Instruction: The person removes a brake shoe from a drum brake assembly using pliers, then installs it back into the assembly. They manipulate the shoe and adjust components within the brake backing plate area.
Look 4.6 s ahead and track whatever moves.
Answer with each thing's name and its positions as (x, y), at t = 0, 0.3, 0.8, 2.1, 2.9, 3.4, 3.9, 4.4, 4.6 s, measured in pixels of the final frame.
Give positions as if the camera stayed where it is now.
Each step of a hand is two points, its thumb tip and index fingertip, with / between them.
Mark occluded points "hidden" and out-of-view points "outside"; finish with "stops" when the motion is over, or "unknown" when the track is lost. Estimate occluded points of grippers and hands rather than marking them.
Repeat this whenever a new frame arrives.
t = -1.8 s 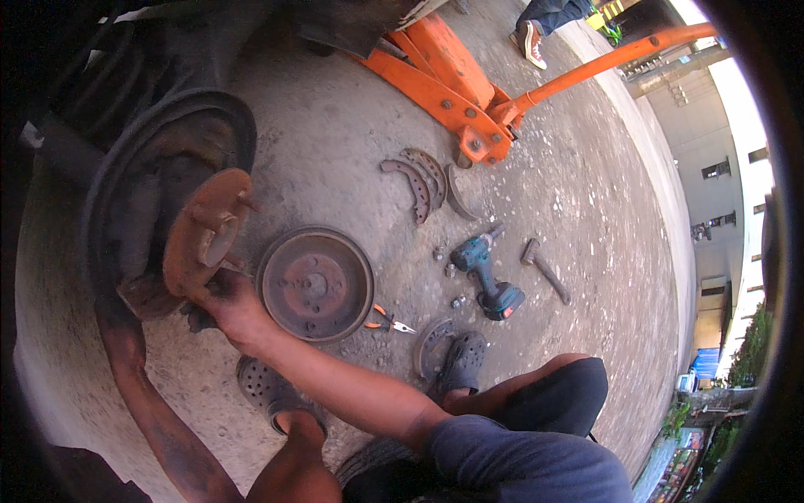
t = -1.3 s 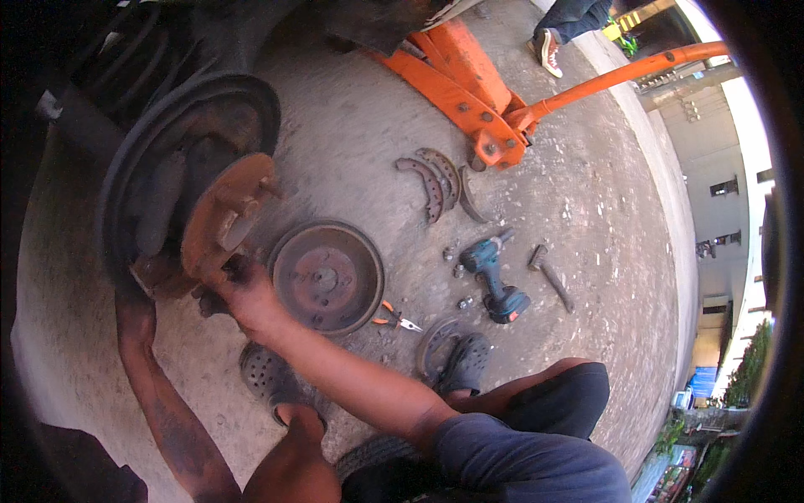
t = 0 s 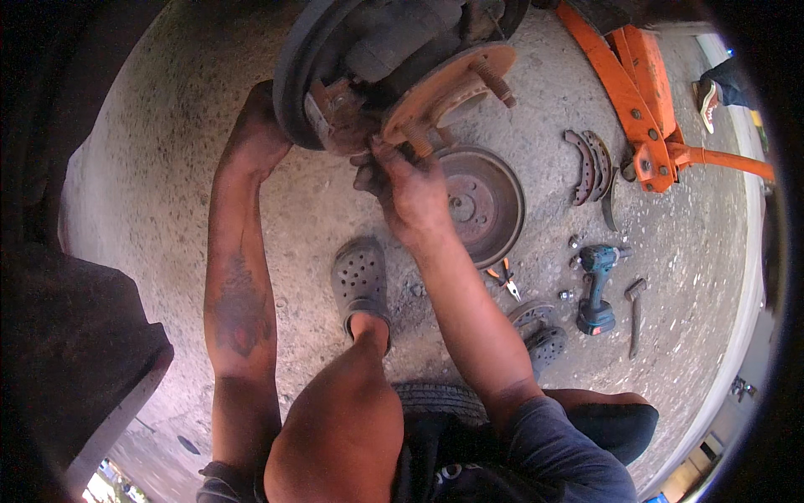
rusty brake shoe: (342, 122) (338, 119) (333, 117) (333, 114) (334, 111) (308, 111) (304, 110) (326, 116) (331, 116)
left hand: (316, 103)/(314, 95) (320, 106)/(319, 99) (314, 102)/(309, 87) (323, 95)/(323, 72) (325, 142)/(318, 107) (295, 120)/(278, 89) (268, 121)/(260, 94) (307, 138)/(294, 99) (313, 138)/(307, 97)
right hand: (376, 141)/(373, 130) (384, 137)/(375, 128) (382, 138)/(374, 126) (383, 137)/(369, 128) (385, 133)/(369, 127) (403, 188)/(398, 188) (469, 242)/(468, 231) (400, 195)/(405, 177) (371, 155)/(374, 151)

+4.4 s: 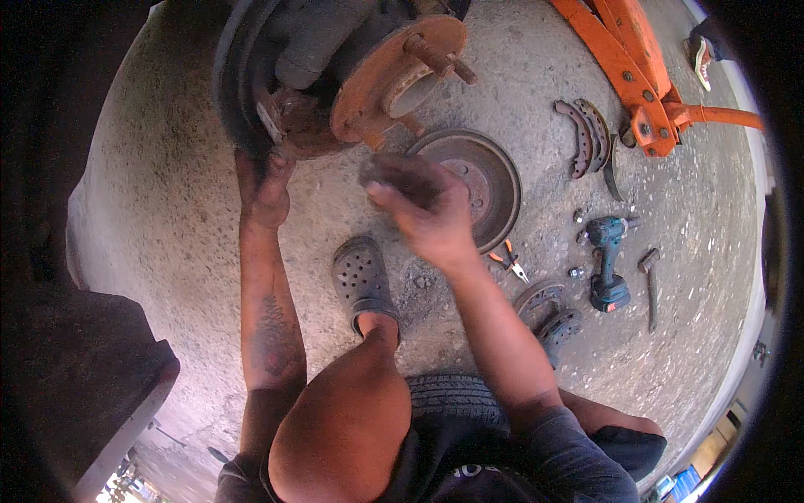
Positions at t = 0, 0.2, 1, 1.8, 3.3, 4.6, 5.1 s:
rusty brake shoe: (297, 126) (299, 126) (300, 122) (293, 117) (279, 123) (249, 118) (249, 120)
small round spring retainer cap: hidden hidden hidden (366, 159) (342, 141) stops
left hand: (277, 151)/(266, 113) (280, 151)/(277, 110) (282, 146)/(293, 131) (274, 148)/(280, 110) (243, 121)/(236, 76) (311, 143)/(253, 80) (309, 144)/(255, 82)
right hand: (380, 194)/(385, 174) (342, 158)/(348, 153) (447, 216)/(451, 209) (369, 167)/(372, 153) (339, 158)/(351, 141) (336, 164)/(343, 152) (336, 171)/(348, 150)

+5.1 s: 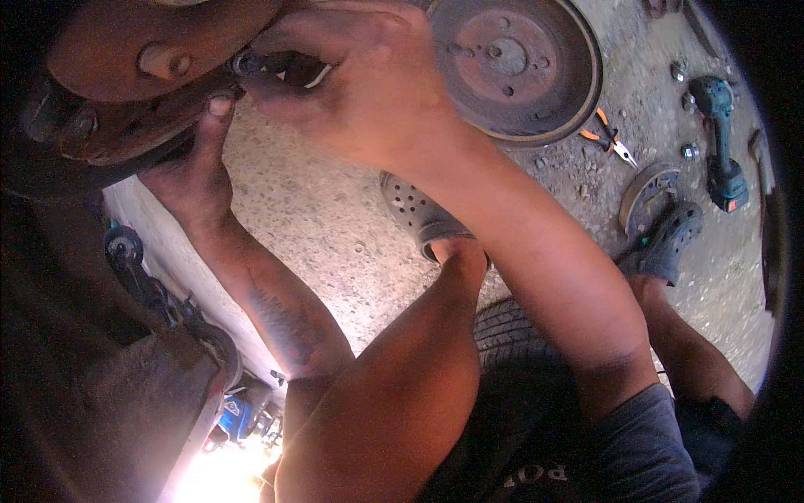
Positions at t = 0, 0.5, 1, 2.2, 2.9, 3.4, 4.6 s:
rusty brake shoe: (144, 123) (160, 110) (157, 110) (158, 105) (131, 122) (130, 126) (157, 109)
small round spring retainer cap: (247, 63) (243, 83) (231, 87) (248, 70) (223, 74) (215, 77) (241, 74)
left hand: (225, 92)/(138, 82) (240, 95)/(163, 79) (233, 109)/(171, 74) (230, 100)/(197, 76) (208, 90)/(141, 77) (209, 98)/(130, 88) (229, 88)/(149, 78)
right hand: (265, 103)/(273, 66) (257, 87)/(272, 61) (236, 94)/(256, 72) (261, 93)/(258, 58) (253, 117)/(245, 99) (253, 110)/(239, 78) (260, 99)/(252, 61)

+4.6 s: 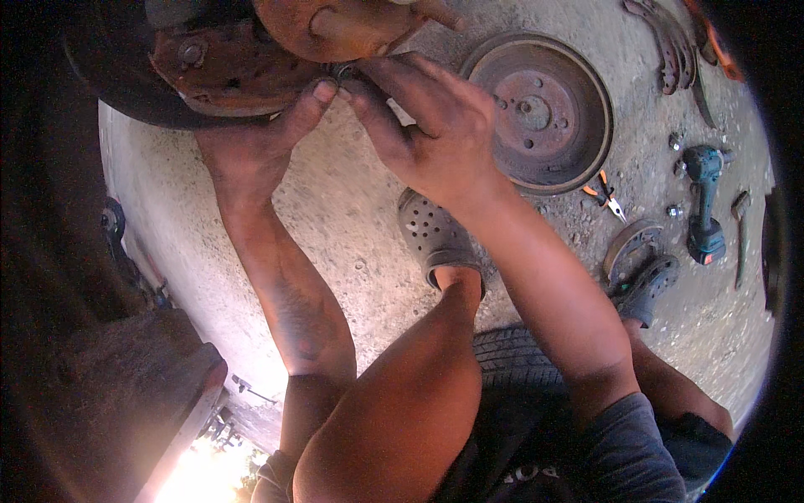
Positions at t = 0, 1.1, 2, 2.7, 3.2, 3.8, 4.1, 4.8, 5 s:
orange-handled needle-nose pliers: (607, 199) (607, 199) (604, 190) (652, 126) (556, 108) (473, 141) (456, 137) (443, 131) (442, 125)
rusty brake shoe: (232, 75) (216, 84) (236, 82) (234, 84) (234, 87) (261, 82) (268, 78) stops
left hand: (316, 82)/(228, 42) (313, 79)/(236, 36) (325, 82)/(242, 39) (328, 84)/(237, 40) (328, 86)/(241, 43) (344, 92)/(271, 43) (349, 87)/(272, 35) (352, 91)/(269, 36) (351, 89)/(257, 32)
right hand: (352, 103)/(361, 66) (353, 107)/(345, 74) (606, 190)/(612, 170) (647, 152)/(674, 118) (566, 136)/(577, 108) (525, 212)/(498, 176) (526, 233)/(485, 185) (506, 222)/(482, 192) (510, 217)/(492, 201)

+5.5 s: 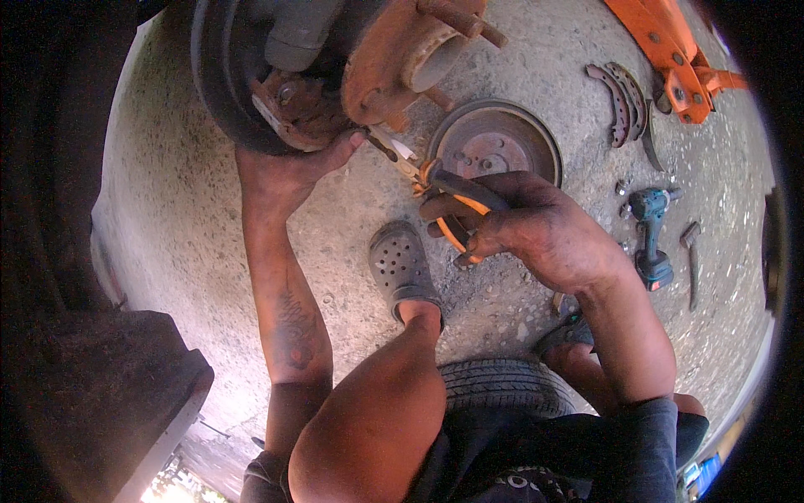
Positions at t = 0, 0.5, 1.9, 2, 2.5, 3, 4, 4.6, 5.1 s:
orange-handled needle-nose pliers: (427, 179) (428, 177) (422, 182) (421, 178) (419, 181) (416, 176) (417, 171) (495, 171) (542, 268)
rusty brake shoe: (301, 116) (303, 114) (314, 114) (313, 109) (313, 111) (306, 108) (271, 95) stops
left hand: (359, 144)/(307, 79) (362, 138)/(305, 77) (366, 146)/(314, 74) (365, 143)/(315, 73) (365, 145)/(314, 74) (360, 149)/(314, 75) (335, 138)/(300, 82) (321, 121)/(283, 67) (321, 110)/(283, 57)
right hand: (471, 237)/(446, 217) (473, 242)/(439, 175) (466, 248)/(427, 177) (460, 254)/(426, 175) (453, 259)/(423, 174) (435, 228)/(410, 179) (446, 230)/(439, 219) (504, 189)/(487, 145) (557, 282)/(536, 260)

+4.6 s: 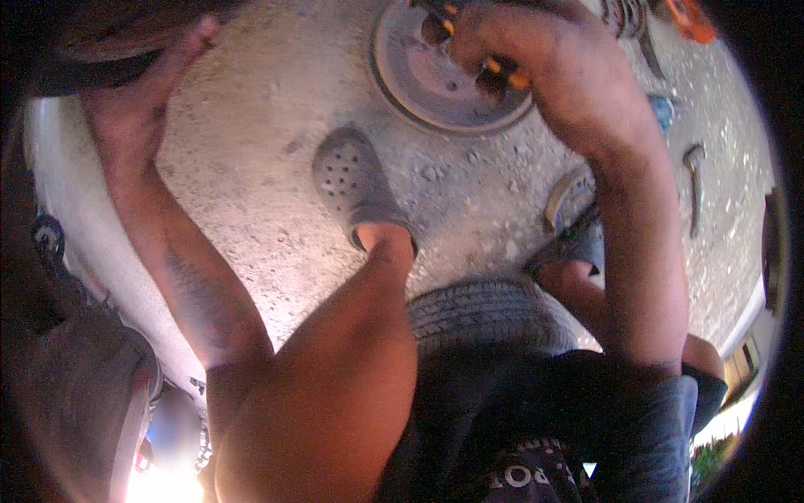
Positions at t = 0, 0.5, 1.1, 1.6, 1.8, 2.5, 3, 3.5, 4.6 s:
orange-handled needle-nose pliers: (446, 23) (532, 175) (517, 166) stops
rusty brake shoe: (126, 28) (126, 26) (135, 36) (143, 45) (198, 23) (163, 32) (167, 26) (152, 37) (156, 36)
left hand: (199, 27)/outside (197, 15)/outside (233, 23)/outside (234, 50)/(163, 2) (235, 48)/(160, 1) (239, 44)/outside (237, 37)/outside (226, 48)/(170, 6) (231, 48)/(164, 1)
right hand: (462, 34)/outside (551, 192)/(523, 165) (423, 205)/(408, 189) (279, 193)/(275, 184) (344, 110)/(341, 93) (477, 45)/(481, 23) (260, 7)/(275, 4) (256, 29)/(271, 5) (246, 31)/(264, 16)

